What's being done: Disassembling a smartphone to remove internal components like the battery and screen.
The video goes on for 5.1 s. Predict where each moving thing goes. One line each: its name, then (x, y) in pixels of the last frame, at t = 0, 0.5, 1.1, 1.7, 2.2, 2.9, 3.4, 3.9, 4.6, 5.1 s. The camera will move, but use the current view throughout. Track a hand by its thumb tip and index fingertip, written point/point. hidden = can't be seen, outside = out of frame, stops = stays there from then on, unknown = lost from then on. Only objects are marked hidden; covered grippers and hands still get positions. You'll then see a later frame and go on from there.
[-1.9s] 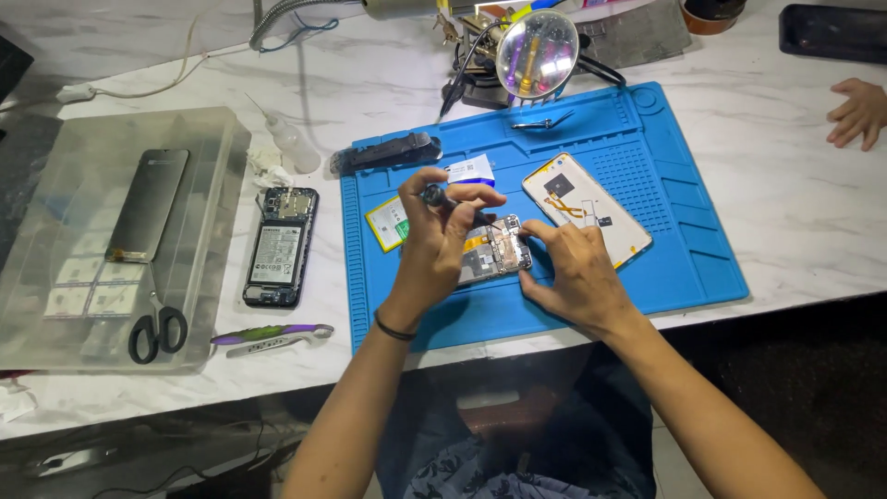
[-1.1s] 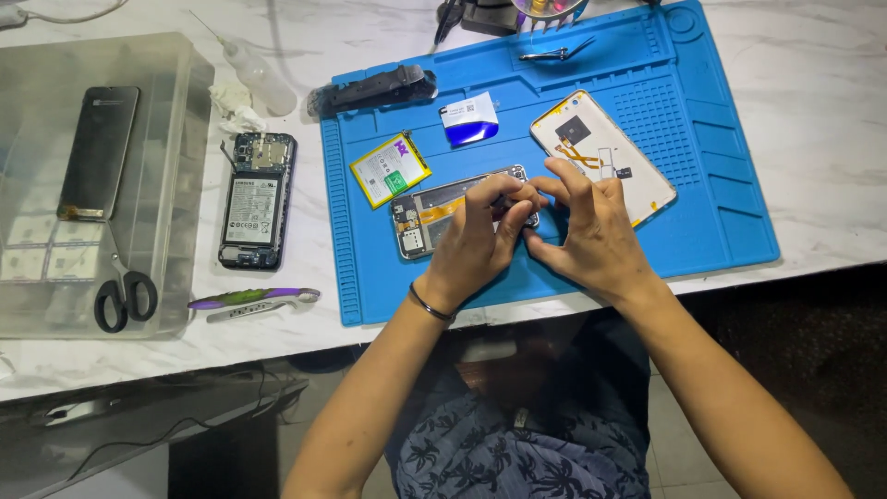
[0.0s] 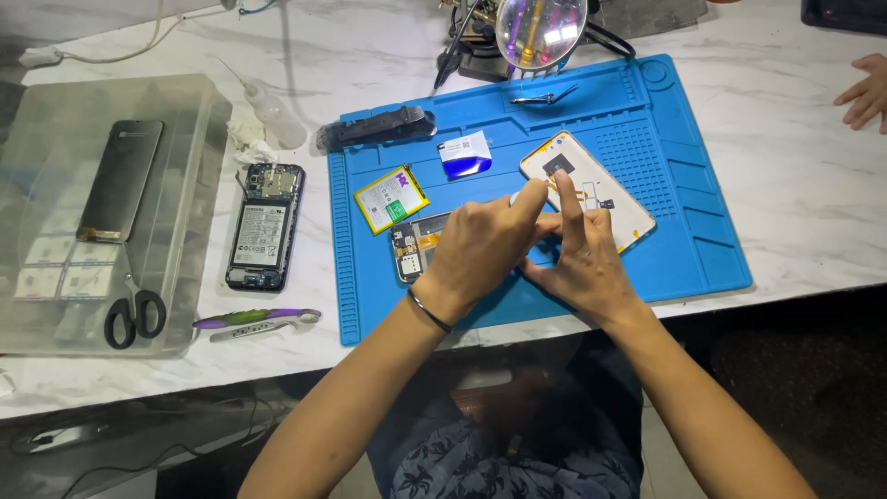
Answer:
left hand: (542, 218)/(533, 204) (567, 241)/(541, 208) (570, 246)/(550, 202) (540, 236)/(559, 200) (524, 220)/(540, 189) (514, 213)/(530, 189) (534, 216)/(549, 197) (539, 225)/(542, 195) (559, 218)/(535, 196) (533, 196)/(529, 182)
right hand: (528, 258)/(561, 178) (521, 258)/(564, 172) (529, 262)/(550, 184) (527, 258)/(549, 184) (525, 253)/(543, 186) (526, 254)/(522, 249) (524, 255)/(527, 254) (532, 251)/(530, 249) (557, 244)/(551, 246) (554, 243)/(540, 233)

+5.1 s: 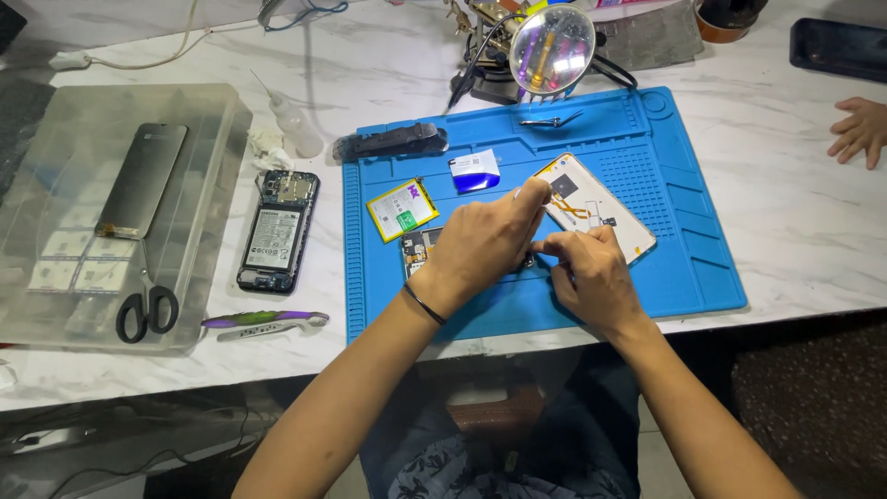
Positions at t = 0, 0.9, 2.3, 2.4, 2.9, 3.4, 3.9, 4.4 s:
left hand: (543, 211)/(539, 197) (545, 206)/(538, 190) (533, 225)/(545, 202) (531, 225)/(545, 201) (547, 249)/(569, 225) (545, 226)/(542, 210) (581, 230)/(559, 203) (574, 225)/(548, 197)
right hand: (560, 258)/(547, 248) (555, 258)/(545, 249) (572, 250)/(560, 250) (572, 249)/(560, 250) (559, 278)/(545, 274) (551, 283)/(536, 275) (551, 285)/(540, 275) (560, 280)/(544, 269)

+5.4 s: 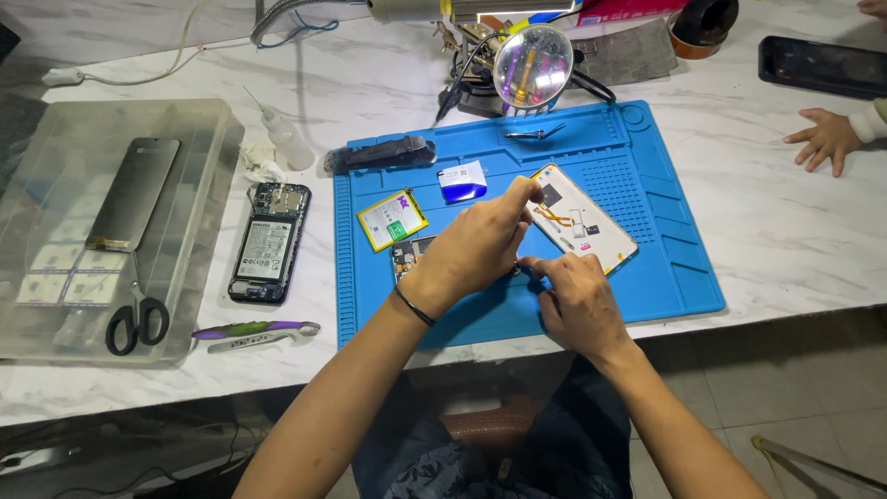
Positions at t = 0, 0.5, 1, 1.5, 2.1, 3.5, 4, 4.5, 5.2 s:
black precision screwdriver: hidden (490, 203) (481, 193) (469, 197) (472, 198) hidden hidden hidden hidden
left hand: (519, 229)/(538, 197) (505, 218)/(513, 183) (487, 191)/(487, 161) (478, 198)/(478, 167) (481, 202)/(483, 169) (517, 198)/(509, 180) (503, 210)/(516, 193) (507, 208)/(501, 189) (538, 192)/(516, 179)
right hand: (543, 283)/(528, 270) (529, 265)/(530, 244) (597, 224)/(598, 231) (591, 212)/(597, 222) (599, 248)/(608, 252) (540, 239)/(545, 239) (517, 212)/(523, 209) (543, 245)/(527, 239) (527, 262)/(523, 274)

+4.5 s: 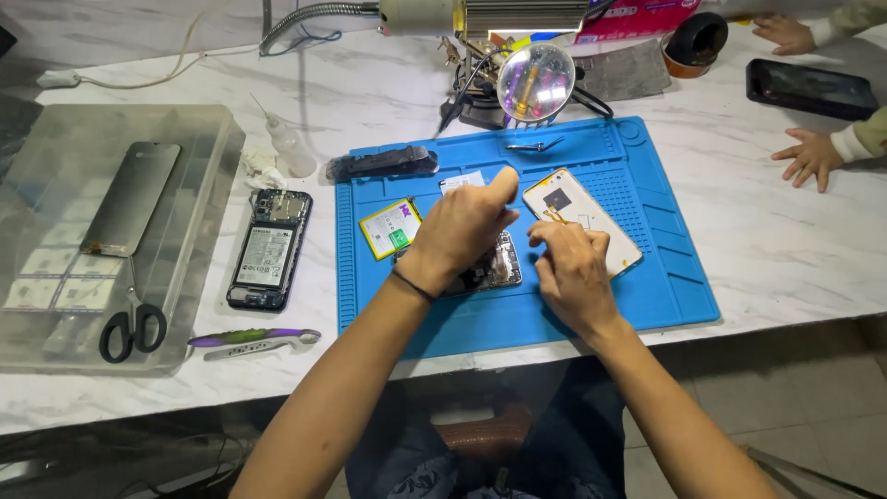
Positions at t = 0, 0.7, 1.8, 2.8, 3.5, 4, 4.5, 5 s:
black precision screwdriver: hidden hidden hidden (483, 185) (452, 196) (505, 230) (502, 226) hidden
left hand: (510, 217)/(505, 199) (542, 202)/(520, 190) (516, 209)/(519, 187) (497, 188)/(492, 166) (469, 194)/(460, 168) (519, 232)/(520, 217) (511, 226)/(515, 212) (520, 236)/(531, 223)
right hand: (544, 255)/(529, 248) (528, 271)/(525, 283) (525, 270)/(522, 280) (524, 239)/(531, 249) (535, 210)/(524, 196) (530, 305)/(536, 309) stops

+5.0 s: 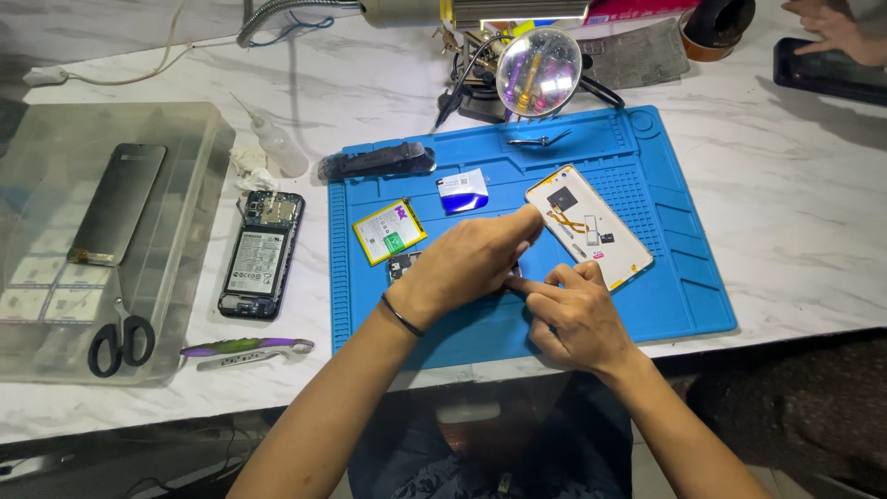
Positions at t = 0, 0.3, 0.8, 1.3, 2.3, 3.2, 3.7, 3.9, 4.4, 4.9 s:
black precision screwdriver: hidden hidden hidden (500, 203) hidden (488, 222) (482, 218) (478, 216) (498, 216) (500, 218)
left hand: (520, 244)/(532, 231) (529, 230)/(522, 218) (553, 232)/(518, 216) (533, 227)/(512, 208) (505, 233)/(522, 210) (493, 228)/(504, 206) (488, 228)/(499, 207) (485, 223)/(496, 200) (506, 217)/(518, 193) (508, 218)/(521, 195)
right hand: (534, 314)/(542, 323) (531, 314)/(540, 319) (533, 311)/(543, 315) (531, 314)/(541, 323) (533, 310)/(543, 319) (510, 256)/(507, 250) (511, 246)/(514, 249) (514, 244)/(518, 244) (532, 302)/(537, 310) (527, 304)/(536, 312)

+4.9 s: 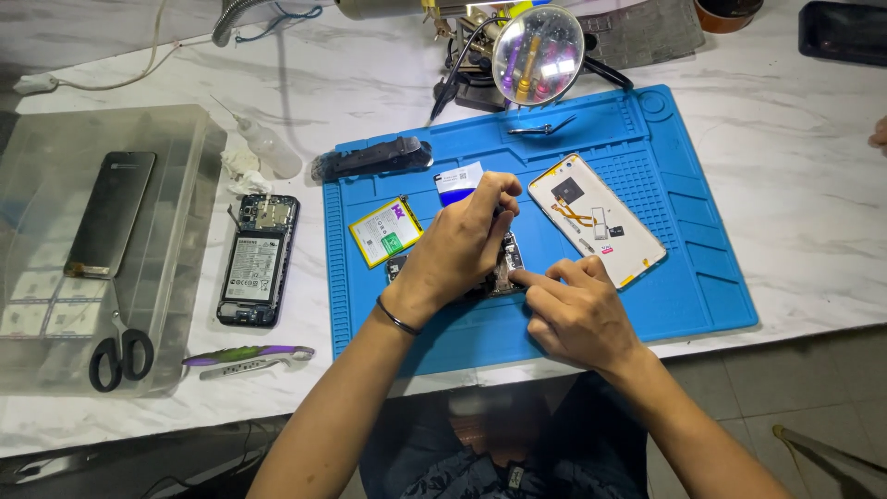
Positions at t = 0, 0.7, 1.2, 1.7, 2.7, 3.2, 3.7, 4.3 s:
left hand: (507, 217)/(519, 193) (518, 227)/(546, 203) (544, 213)/(513, 195) (533, 202)/(518, 196) (540, 215)/(519, 199) (527, 187)/(513, 191) (529, 197)/(514, 202) (482, 180)/(473, 187)
right hand: (530, 306)/(540, 313) (534, 304)/(535, 308) (592, 273)/(589, 292) (570, 283)/(572, 304) (536, 316)/(543, 321) (544, 304)/(550, 313) (541, 305)/(550, 317) (547, 260)/(539, 251)

